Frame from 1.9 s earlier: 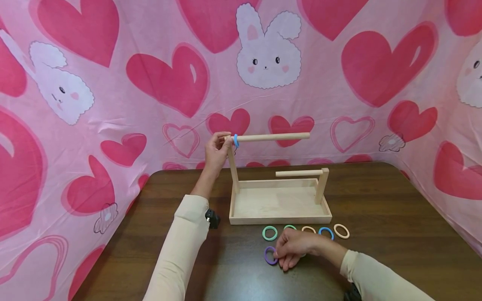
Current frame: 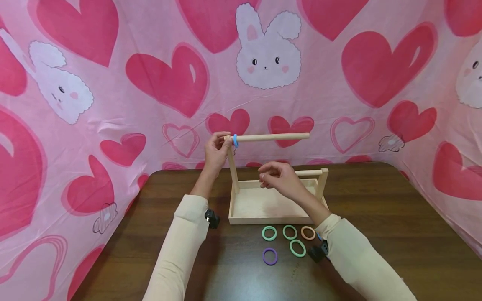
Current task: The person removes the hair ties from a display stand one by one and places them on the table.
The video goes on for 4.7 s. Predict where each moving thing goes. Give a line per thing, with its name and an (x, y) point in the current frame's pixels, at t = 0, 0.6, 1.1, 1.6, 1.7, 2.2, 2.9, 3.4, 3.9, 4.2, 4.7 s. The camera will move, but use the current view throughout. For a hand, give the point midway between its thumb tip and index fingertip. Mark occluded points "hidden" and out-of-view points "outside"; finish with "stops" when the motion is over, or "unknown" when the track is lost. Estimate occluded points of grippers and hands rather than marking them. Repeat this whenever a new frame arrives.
light blue hair tie: (236, 141) (236, 141) (236, 141) (234, 140) (235, 140) (239, 140) (250, 140) (257, 138) (264, 137) (268, 138) (278, 137)
right hand: (259, 175) (245, 153) (234, 146) (232, 146) (232, 146) (236, 145) (250, 146) (255, 143) (262, 142) (267, 142) (278, 142)

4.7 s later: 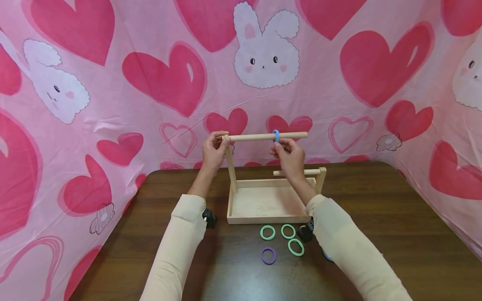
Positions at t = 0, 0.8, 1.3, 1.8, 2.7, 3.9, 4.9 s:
light blue hair tie: (276, 136) (295, 136) (304, 135) (312, 136) (316, 155) (311, 239) (315, 267)
right hand: (276, 142) (294, 141) (303, 139) (310, 139) (319, 160) (320, 245) (323, 273)

